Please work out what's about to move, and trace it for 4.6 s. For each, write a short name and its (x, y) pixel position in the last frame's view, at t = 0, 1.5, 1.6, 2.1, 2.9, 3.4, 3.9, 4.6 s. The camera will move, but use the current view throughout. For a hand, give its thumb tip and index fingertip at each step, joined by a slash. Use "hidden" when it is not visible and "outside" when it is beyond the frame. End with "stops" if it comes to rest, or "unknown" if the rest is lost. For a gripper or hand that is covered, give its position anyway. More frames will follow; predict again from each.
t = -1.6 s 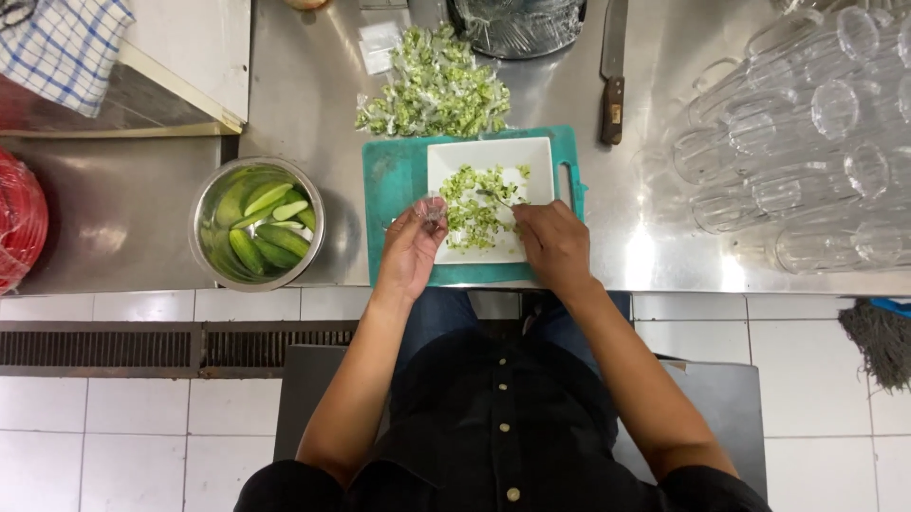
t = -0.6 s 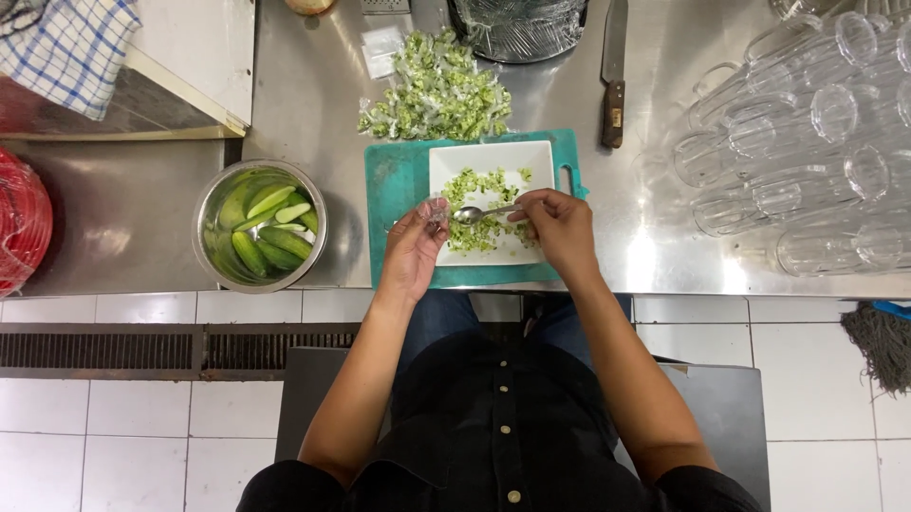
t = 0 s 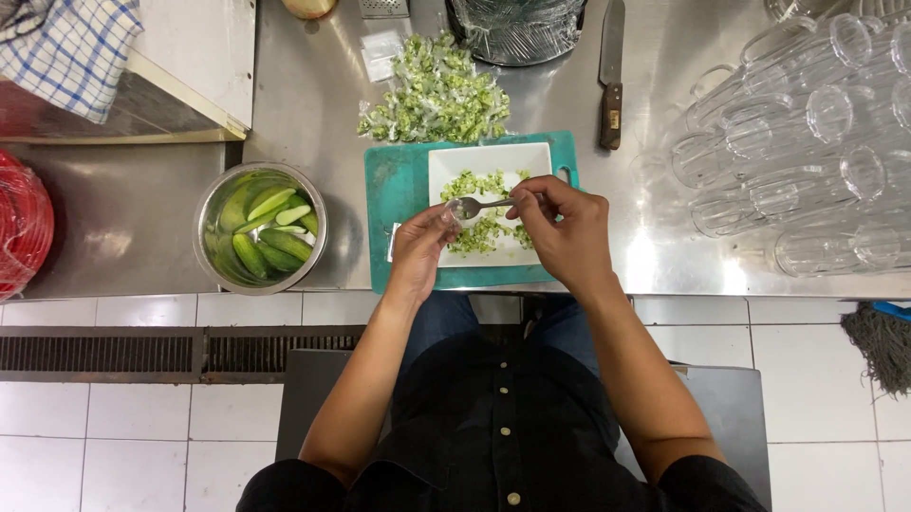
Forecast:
small metal spoon: (498, 203) (531, 194) (541, 193) (509, 216) (486, 204) (487, 211) (536, 194) (504, 203)
left hand: (448, 216)/(450, 206) (445, 214)/(451, 207) (437, 212)/(440, 205) (432, 212)/(433, 210) (443, 216)/(449, 206) (458, 215)/(461, 215) (421, 205)/(443, 195) (418, 203)/(439, 197)
right hand: (525, 192)/(510, 199) (557, 185)/(546, 193) (562, 185)/(553, 194) (531, 205)/(518, 209) (497, 196)/(485, 202) (498, 206)/(487, 211) (552, 186)/(545, 191) (524, 197)/(513, 200)

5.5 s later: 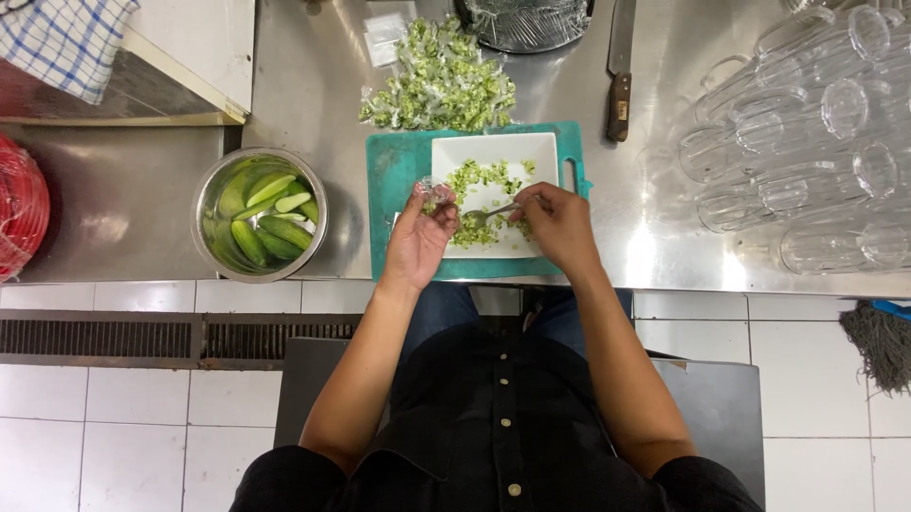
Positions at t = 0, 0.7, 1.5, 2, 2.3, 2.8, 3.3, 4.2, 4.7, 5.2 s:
small metal spoon: (501, 210) (538, 185) (490, 199) (488, 199) (489, 198) (501, 193) (488, 198) (493, 190) (491, 194) (523, 178)
small clear plastic bag: (438, 199) (452, 199) (464, 212) (471, 217) (471, 219) (473, 219) (464, 227) (465, 215) (462, 215) (455, 216)
left hand: (417, 188)/(442, 189) (444, 197)/(456, 188) (482, 216)/(478, 193) (479, 213)/(482, 201) (483, 213)/(484, 206) (483, 214)/(483, 206) (473, 217)/(476, 203) (465, 203)/(470, 196) (466, 192)/(471, 184) (444, 203)/(453, 193)
right hand: (527, 202)/(511, 204) (576, 177)/(562, 177) (505, 188)/(493, 194) (498, 182)/(488, 190) (498, 180)/(487, 191) (513, 170)/(503, 183) (502, 176)/(490, 191) (503, 179)/(496, 185) (498, 184)/(490, 186) (552, 165)/(540, 170)

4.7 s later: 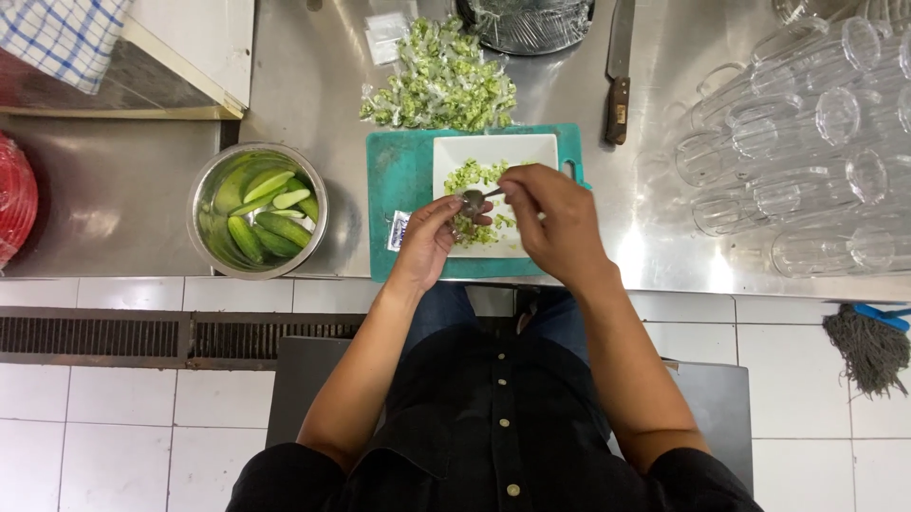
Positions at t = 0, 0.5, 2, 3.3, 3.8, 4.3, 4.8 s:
small metal spoon: (498, 192) (531, 176) (545, 171) (548, 180) (529, 207) (550, 198) (550, 198)
left hand: (471, 190)/(476, 182) (447, 201)/(456, 192) (449, 200)/(458, 184) (451, 201)/(455, 191) (445, 200)/(452, 190) stops
right hand: (505, 182)/(497, 184) (560, 164)/(547, 169) (586, 150)/(570, 160) (574, 172)/(563, 177) (571, 193)/(576, 188) (766, 376)/(623, 503) (701, 316)/(589, 443)

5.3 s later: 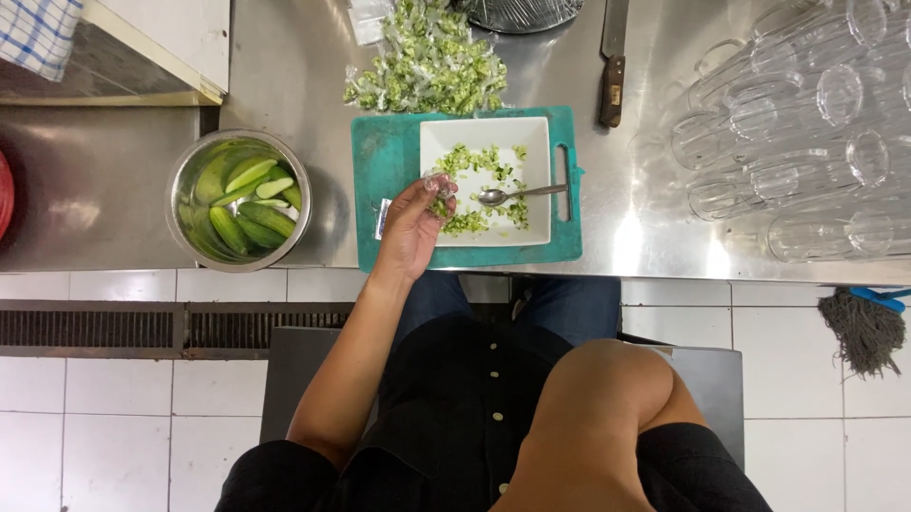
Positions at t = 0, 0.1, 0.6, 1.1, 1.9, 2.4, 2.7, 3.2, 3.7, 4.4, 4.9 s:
small clear plastic bag: (443, 199) (443, 199) (443, 201) (464, 204) (470, 223) (470, 226) (481, 218) (466, 188) (464, 189) (480, 201) (483, 211)
left hand: (430, 186)/(440, 175) (432, 186)/(440, 175) (436, 189)/(444, 180) (462, 199)/(462, 190) (469, 214)/(481, 215) (470, 207)/(480, 215) (495, 223)/(493, 216) (464, 181)/(474, 179) (470, 190)/(481, 172) (471, 195)/(477, 216) (473, 212)/(479, 235)
right hand: (641, 313)/(532, 450) (656, 351)/(529, 487) (618, 420)/outside (458, 223)/(463, 177) (482, 198)/(475, 193) (484, 196)/(479, 193) (480, 195)/(482, 191) (518, 146)/(515, 136) (494, 155)/(492, 153) (504, 173)/(479, 164) (498, 197)/(480, 192)

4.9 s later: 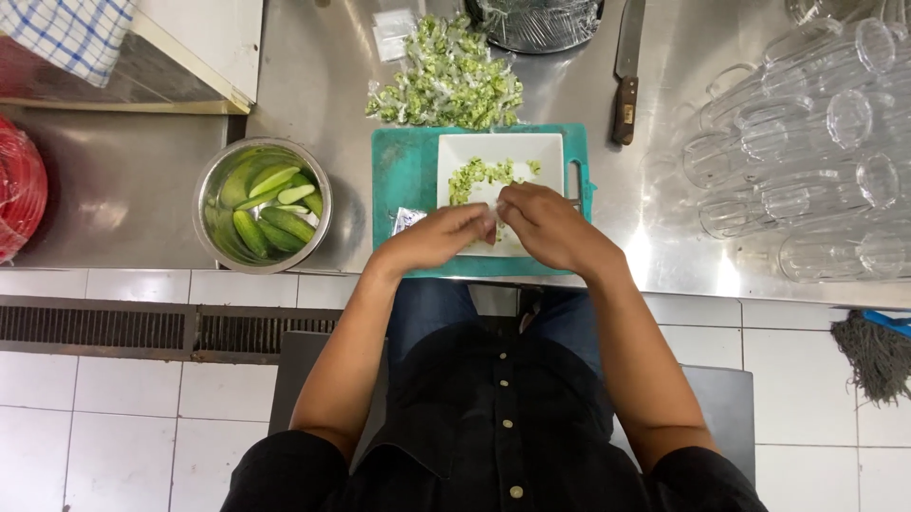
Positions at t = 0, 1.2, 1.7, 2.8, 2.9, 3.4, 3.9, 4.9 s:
small clear plastic bag: (497, 219) (491, 222) (500, 202) (504, 254) (493, 246) (481, 227) stops
left hand: (487, 220)/(492, 242) (477, 225)/(481, 235) (492, 192)/(496, 183) (499, 249)/(502, 244) (489, 237)/(491, 236) (482, 225)/(489, 220) (481, 220)/(482, 214) (486, 217)/(481, 211)
right hand: (512, 205)/(493, 201) (507, 208)/(506, 242) (514, 189)/(519, 219) (493, 244)/(500, 246) (484, 236)/(491, 241) (494, 213)/(487, 209) (490, 212)/(490, 210) (487, 215)/(483, 214)

